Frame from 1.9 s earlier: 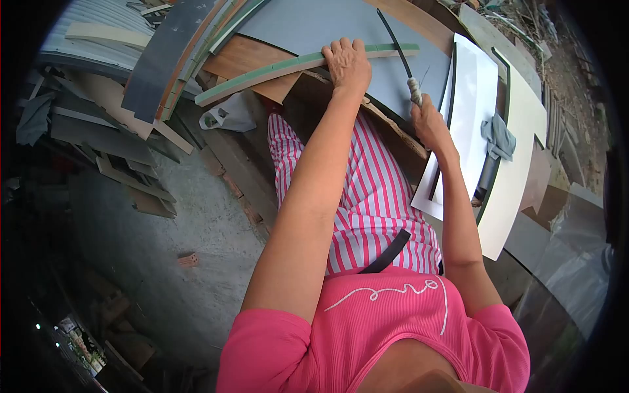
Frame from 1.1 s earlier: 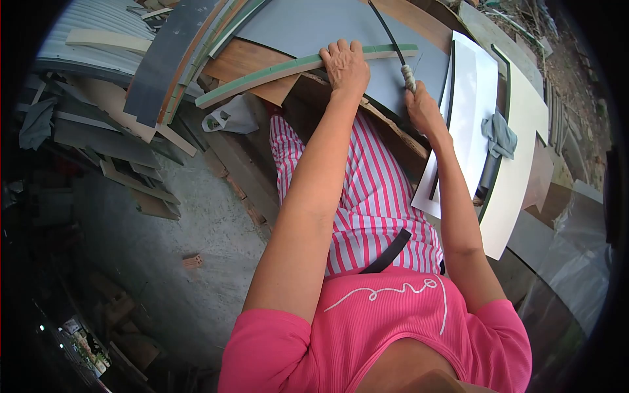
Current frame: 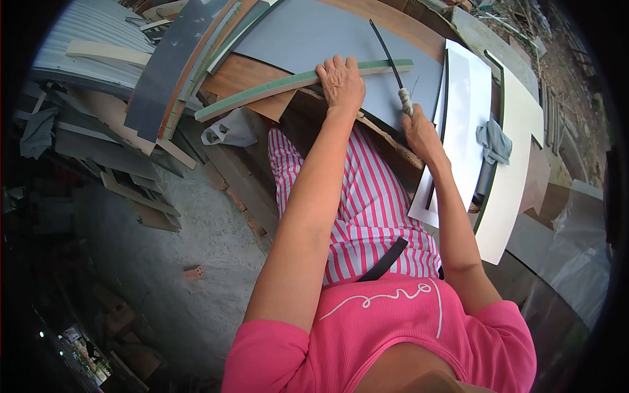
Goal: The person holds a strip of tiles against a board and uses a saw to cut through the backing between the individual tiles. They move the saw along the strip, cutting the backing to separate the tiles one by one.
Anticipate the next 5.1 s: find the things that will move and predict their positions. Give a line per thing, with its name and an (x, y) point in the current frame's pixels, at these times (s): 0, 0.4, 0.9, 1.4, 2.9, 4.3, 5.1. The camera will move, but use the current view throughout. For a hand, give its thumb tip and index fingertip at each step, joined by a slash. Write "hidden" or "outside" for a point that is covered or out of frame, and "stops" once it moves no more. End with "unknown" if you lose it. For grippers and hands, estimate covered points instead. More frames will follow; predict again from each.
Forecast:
hacksaw blade with wrapped handle: (398, 78) (396, 71) (411, 122) (388, 56) (385, 54) (384, 51) (380, 48)
right hand: (406, 116)/(411, 114) (407, 108)/(412, 107) (418, 165)/(424, 160) (396, 92)/(402, 94) (396, 88)/(403, 91) (393, 83)/(399, 85) (390, 78)/(397, 81)

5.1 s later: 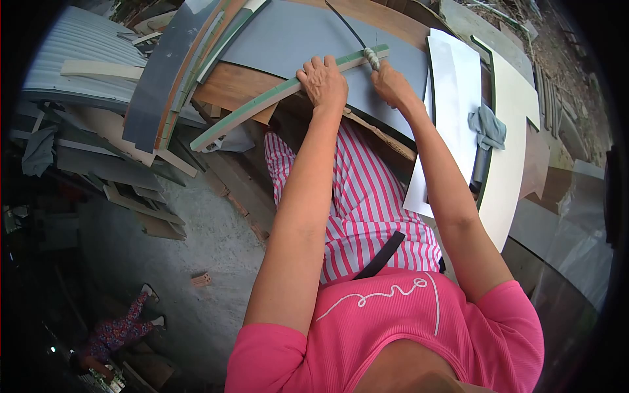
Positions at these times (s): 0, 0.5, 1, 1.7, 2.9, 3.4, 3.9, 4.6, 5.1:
hacksaw blade with wrapped handle: (362, 43) (392, 93) (384, 85) (378, 71) (369, 58) (398, 111) (368, 56) (364, 50) (386, 84)
right hand: (374, 72)/(382, 74) (404, 130)/(410, 127) (397, 123)/(403, 121) (392, 105)/(399, 106) (382, 88)/(389, 87) (410, 152)/(416, 152) (382, 88)/(389, 91) (376, 80)/(383, 84) (399, 122)/(405, 120)

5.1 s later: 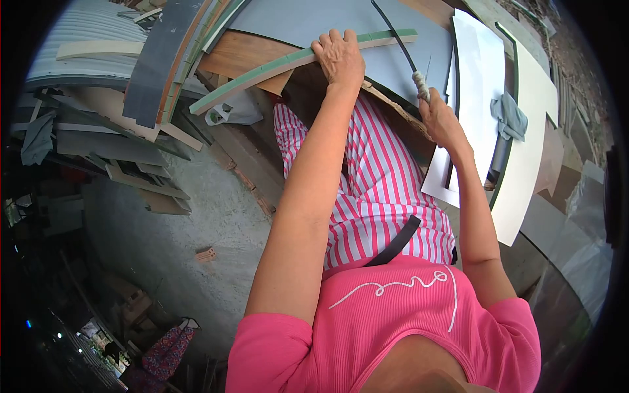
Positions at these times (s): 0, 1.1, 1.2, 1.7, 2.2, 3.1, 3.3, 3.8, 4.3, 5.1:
hacksaw blade with wrapped handle: (410, 60) (396, 34) (406, 53) (394, 29) (419, 85) (406, 49) (391, 21) (415, 70) (413, 65) (417, 78)
right hand: (423, 100)/(429, 99) (409, 69)/(416, 72) (419, 96)/(426, 97) (404, 64)/(410, 65) (430, 129)/(434, 128) (419, 88)/(425, 88) (402, 53)/(408, 58) (427, 110)/(432, 109) (423, 107)/(429, 106) (426, 121)/(431, 121)

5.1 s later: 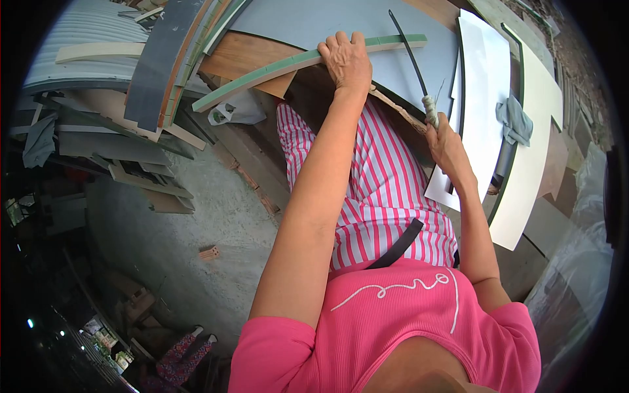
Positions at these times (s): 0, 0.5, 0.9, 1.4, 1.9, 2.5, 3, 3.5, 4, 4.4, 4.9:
hacksaw blade with wrapped handle: (422, 81) (397, 25) (426, 96) (411, 55) (400, 32) (423, 88) (408, 49) (403, 38) (429, 86) (403, 38) (431, 92)
right hand: (430, 125)/(436, 125) (409, 59)/(415, 61) (436, 141)/(441, 138) (422, 96)/(428, 95) (413, 66)/(418, 67) (433, 134)/(438, 133) (421, 91)/(428, 91) (417, 76)/(422, 76) (440, 131)/(445, 130) (415, 75)/(421, 76) (441, 136)/(445, 135)

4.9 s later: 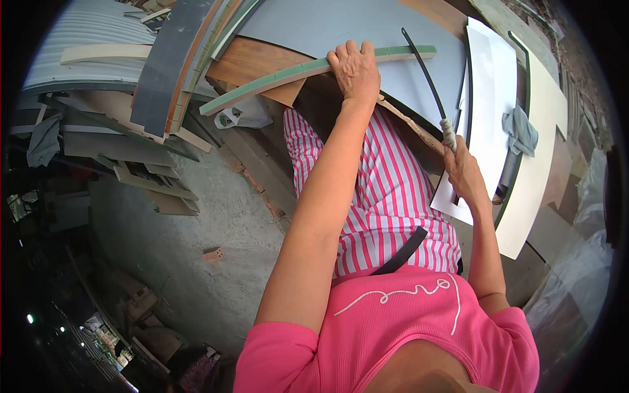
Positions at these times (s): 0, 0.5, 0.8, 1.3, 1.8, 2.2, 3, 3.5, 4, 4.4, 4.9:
hacksaw blade with wrapped handle: (438, 102) (407, 37) (430, 84) (410, 43) (438, 96) (409, 41) (424, 71) (412, 44) (436, 97) (413, 47) (429, 84)
right hand: (447, 147)/(452, 146) (417, 72)/(424, 73) (440, 127)/(445, 127) (421, 80)/(427, 79) (448, 140)/(450, 140) (421, 80)/(429, 81) (435, 111)/(441, 112) (423, 82)/(429, 83) (444, 143)/(450, 141) (426, 84)/(431, 88) (440, 128)/(444, 130)

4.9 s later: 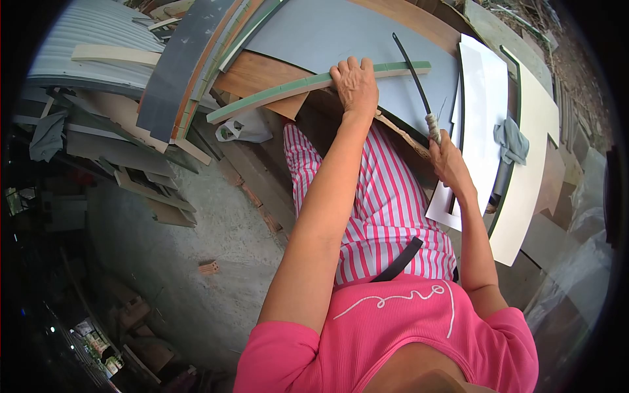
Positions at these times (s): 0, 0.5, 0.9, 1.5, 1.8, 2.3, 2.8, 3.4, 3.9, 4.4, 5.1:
hacksaw blade with wrapped handle: (424, 99) (413, 71) (418, 85) (416, 78) (420, 86) (423, 92) (414, 95) (411, 95) (410, 98) stops
right hand: (434, 140)/(438, 143) (423, 108)/(426, 112) (426, 123)/(430, 126) (426, 116)/(430, 120) (430, 127)/(431, 127) (431, 132)/(434, 134) (428, 135)/(433, 129) stops

